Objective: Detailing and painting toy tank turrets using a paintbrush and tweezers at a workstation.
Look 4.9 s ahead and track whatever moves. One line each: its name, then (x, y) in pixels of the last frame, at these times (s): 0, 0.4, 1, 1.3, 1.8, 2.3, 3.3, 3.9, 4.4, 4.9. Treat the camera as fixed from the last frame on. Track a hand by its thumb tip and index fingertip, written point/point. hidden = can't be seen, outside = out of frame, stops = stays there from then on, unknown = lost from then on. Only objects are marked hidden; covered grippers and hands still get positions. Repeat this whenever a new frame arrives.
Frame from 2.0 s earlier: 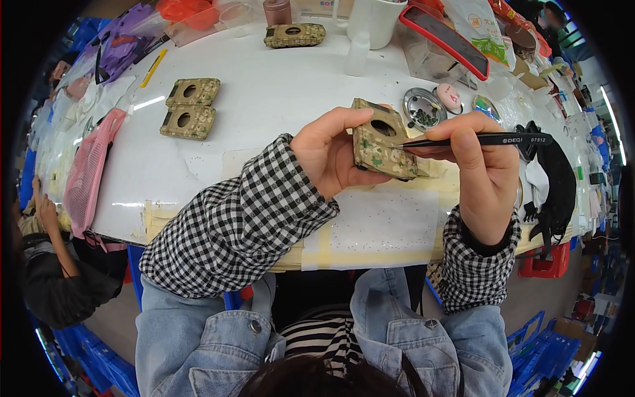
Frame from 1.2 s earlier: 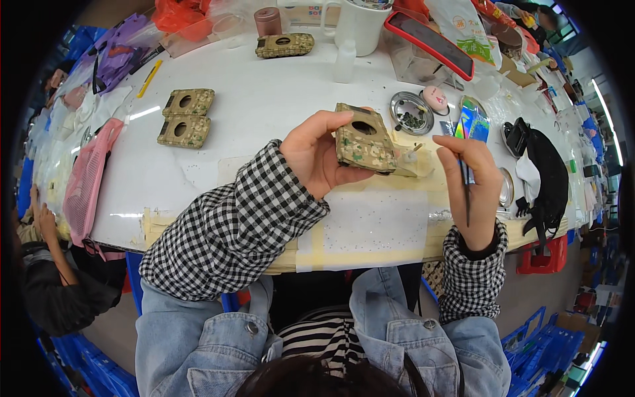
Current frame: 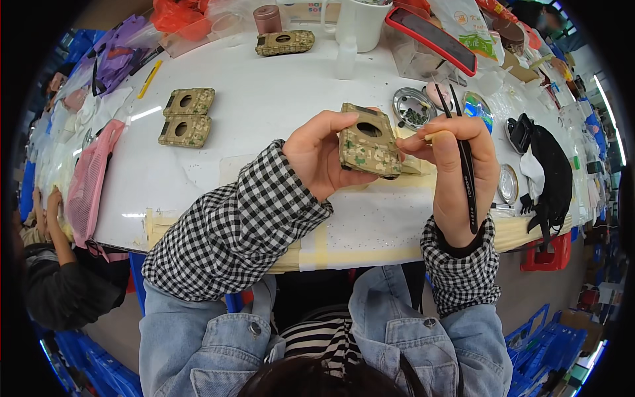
camouflage toy tank hull: (369, 141) (370, 141) (362, 131) (359, 126) (357, 125) (357, 127) (358, 127) (359, 127) (364, 134) (370, 139)
black tweezers: (463, 159) (462, 157) (470, 162) (460, 170) (461, 204) (459, 200) (456, 191) (455, 191) (494, 180) (479, 147)
left hand: (346, 111)/(383, 121) (347, 112)/(382, 120) (335, 105)/(371, 108) (331, 101)/(368, 105) (327, 99)/(368, 106) (328, 99)/(369, 108) (328, 99)/(369, 108) (328, 100)/(367, 108) (337, 107)/(374, 111) (345, 111)/(378, 117)
right hand: (442, 133)/(429, 132) (436, 133)/(429, 129) (449, 141)/(453, 139) (444, 148)/(446, 128) (443, 202)/(436, 192) unknown

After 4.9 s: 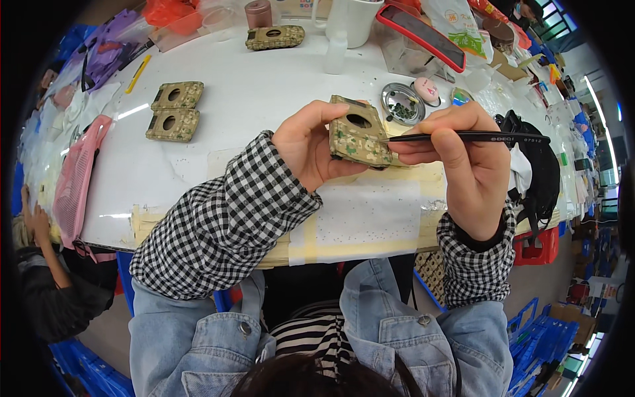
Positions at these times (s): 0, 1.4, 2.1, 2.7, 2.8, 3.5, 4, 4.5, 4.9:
black tweezers: (469, 137) (461, 141) (461, 140) (459, 140) (459, 140) (460, 142) (460, 143) (486, 160) (433, 154)
right hand: (435, 131)/(426, 129) (428, 136)/(422, 128) (433, 133)/(424, 128) (429, 134)/(421, 128) (434, 134)/(423, 130) (433, 135)/(424, 130) (437, 134)/(425, 134) (468, 143)/(469, 135) (412, 137)/(421, 129)

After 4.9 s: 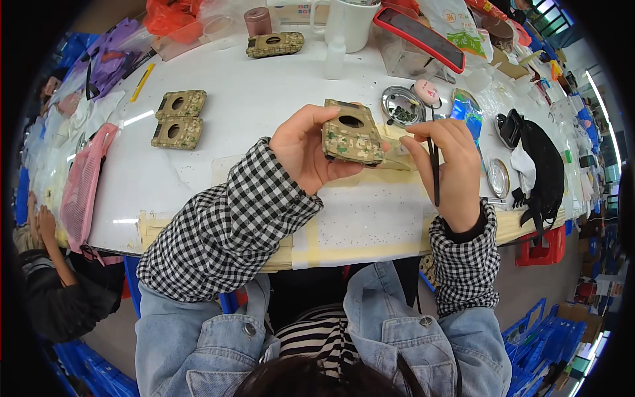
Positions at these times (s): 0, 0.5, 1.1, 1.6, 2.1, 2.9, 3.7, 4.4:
camouflage toy tank hull: (352, 133) (348, 136) (346, 140) (347, 140) (340, 126) (348, 101) stops
black tweezers: (434, 157) (486, 168) (446, 154) (446, 153) (446, 162) (452, 200) (405, 227) (402, 227)
thin glue applicator with yellowish handle: (408, 137) (440, 139) (407, 132) (406, 132) (414, 139) (403, 149) stops
left hand: (325, 108)/(363, 111) (326, 108)/(374, 120) (328, 106)/(375, 130) (329, 106)/(376, 127) (318, 97)/(370, 110) (312, 78)/(355, 91) (308, 77)/(351, 89) (306, 77)/(350, 90)
right hand: (412, 141)/(420, 133) (456, 136)/(451, 129) (421, 124)/(410, 123) (420, 126)/(410, 124) (425, 140)/(433, 135) (462, 219)/(466, 161) (388, 227)/(377, 225) (384, 225)/(374, 228)

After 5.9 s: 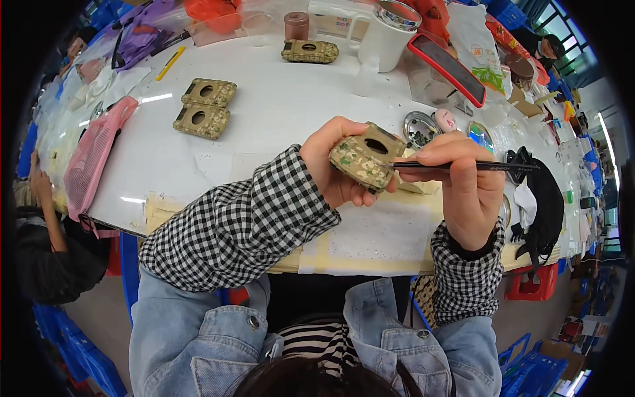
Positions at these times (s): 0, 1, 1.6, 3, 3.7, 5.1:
black tweezers: (464, 166) (463, 165) (460, 161) (460, 190) stops
right hand: (464, 157)/(425, 157) (461, 158)/(425, 157) (466, 153)/(423, 153) (439, 192)/(420, 164) (447, 192)/(420, 166) (447, 190)/(421, 167)

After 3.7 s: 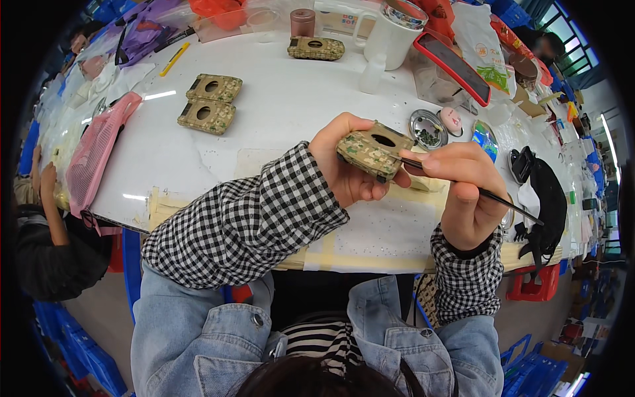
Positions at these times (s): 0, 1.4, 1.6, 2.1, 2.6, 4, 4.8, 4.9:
camouflage toy tank hull: (375, 150) (374, 151) (374, 151) (375, 151) (375, 151) hidden (372, 112) (343, 104)
black tweezers: (470, 187) (472, 184) (472, 184) (471, 184) (472, 182) (474, 181) (524, 152) (527, 155)
right hand: (456, 189)/(430, 162) (456, 187)/(430, 163) (457, 185)/(430, 163) (457, 184)/(430, 165) (466, 183)/(434, 164) (462, 182)/(432, 162) (533, 149)/(508, 113) (535, 147)/(514, 113)

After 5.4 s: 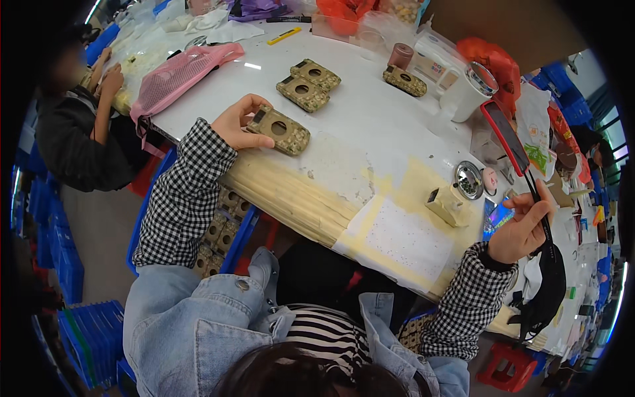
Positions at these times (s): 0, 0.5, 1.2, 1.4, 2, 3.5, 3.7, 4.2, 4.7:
camouflage toy tank hull: (279, 131) (284, 111) (289, 119) (289, 123) (180, 219) hidden hidden hidden hidden
pair of camouflage toy tank hulls: (309, 84) (309, 84) (305, 91) (300, 92) (179, 192) hidden hidden hidden hidden
black tweezers: (539, 206) (537, 204) (540, 203) (538, 200) (541, 203) (541, 208) (538, 207) (547, 239) (550, 240)
left hand: (272, 143)/(271, 108) (281, 113)/(282, 83) (288, 114)/(288, 91) (287, 120)/(286, 97) (174, 214)/(165, 206) (243, 158)/(237, 155) (228, 158)/(222, 157) (282, 78)/(274, 57) (394, 91)/(398, 68)
right hand: (548, 205)/(536, 180) (545, 200)/(532, 179) (546, 194)/(533, 172) (542, 190)/(529, 169) (547, 194)/(532, 171) (546, 197)/(532, 175) (548, 198)/(535, 181) (563, 219)/(551, 204) (569, 229)/(555, 212)

